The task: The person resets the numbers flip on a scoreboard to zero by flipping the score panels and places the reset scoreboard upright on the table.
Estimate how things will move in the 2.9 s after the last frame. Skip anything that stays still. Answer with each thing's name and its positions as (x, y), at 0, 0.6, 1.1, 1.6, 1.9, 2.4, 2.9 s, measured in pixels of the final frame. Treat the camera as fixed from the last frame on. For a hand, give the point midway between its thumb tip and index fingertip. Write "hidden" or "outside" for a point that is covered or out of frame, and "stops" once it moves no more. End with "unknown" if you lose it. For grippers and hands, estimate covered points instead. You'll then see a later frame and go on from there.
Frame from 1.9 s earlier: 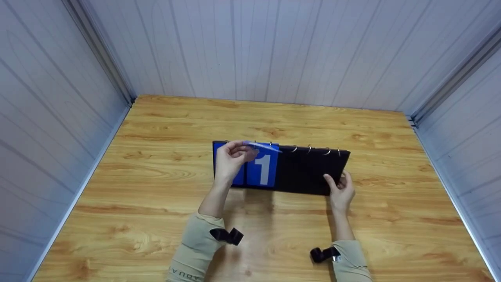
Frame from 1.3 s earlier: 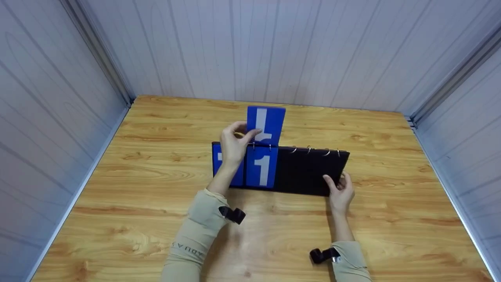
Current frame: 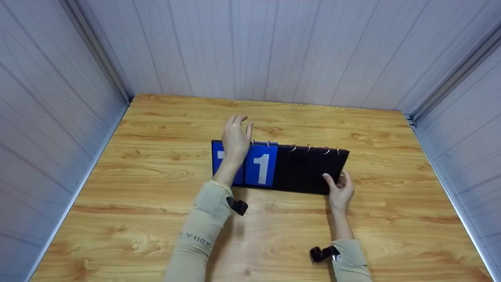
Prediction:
blue number 1 card: (261, 165) (261, 165) (262, 165) (262, 170) (262, 172) (263, 169) (262, 144)

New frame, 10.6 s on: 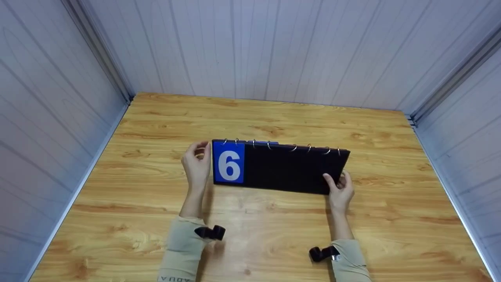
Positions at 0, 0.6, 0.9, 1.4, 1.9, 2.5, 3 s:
blue number 6 card: (229, 163) (229, 163) (229, 162) (229, 163) (228, 169) (227, 165) (223, 149)

